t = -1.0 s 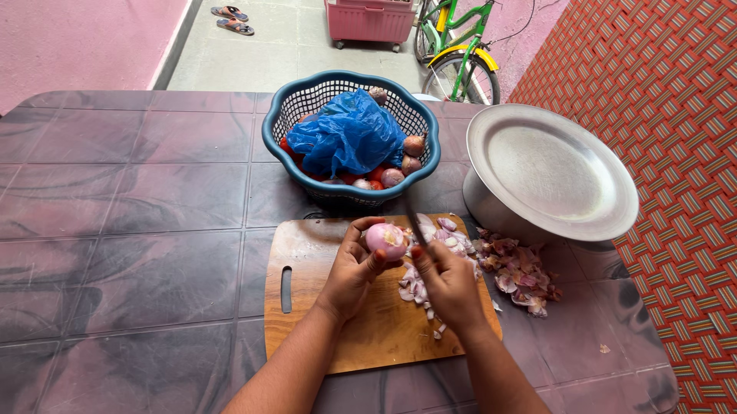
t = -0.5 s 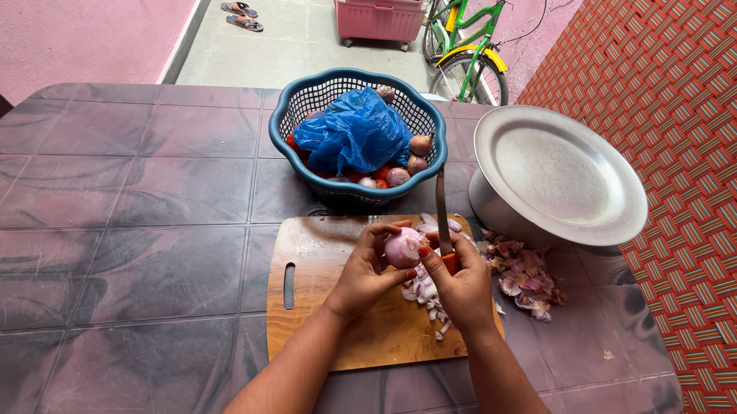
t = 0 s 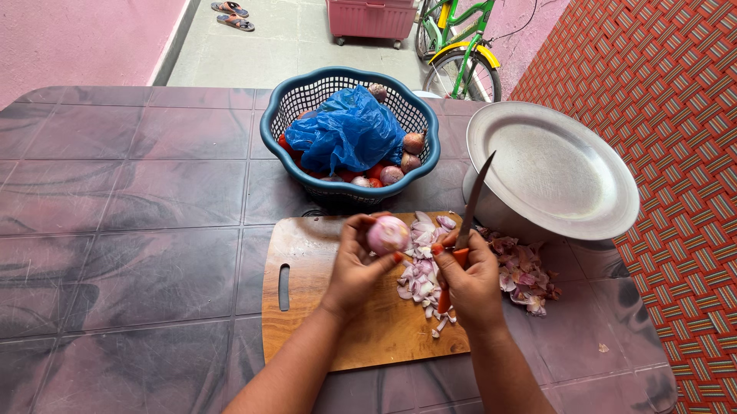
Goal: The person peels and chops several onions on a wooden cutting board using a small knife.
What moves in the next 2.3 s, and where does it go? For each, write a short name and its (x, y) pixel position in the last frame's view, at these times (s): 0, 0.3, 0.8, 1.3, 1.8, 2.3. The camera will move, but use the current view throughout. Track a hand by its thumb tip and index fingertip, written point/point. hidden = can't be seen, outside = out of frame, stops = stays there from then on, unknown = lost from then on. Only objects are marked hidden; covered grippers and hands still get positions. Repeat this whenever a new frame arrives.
peeled red onion: (388, 235) (383, 232) (365, 231) (330, 265) (335, 276) (335, 276)
small knife with orange handle: (466, 225) (547, 231) (485, 238) (352, 269) (348, 284) (347, 275)
left hand: (402, 260)/(381, 220) (391, 251)/(370, 216) (374, 249)/(362, 210) (338, 285)/(324, 249) (370, 229)/(356, 230) (380, 234)/(359, 243)
right hand: (438, 249)/(445, 246) (511, 239)/(518, 235) (479, 256)/(482, 226) (365, 304)/(361, 270) (355, 306)/(359, 292) (357, 298)/(363, 294)

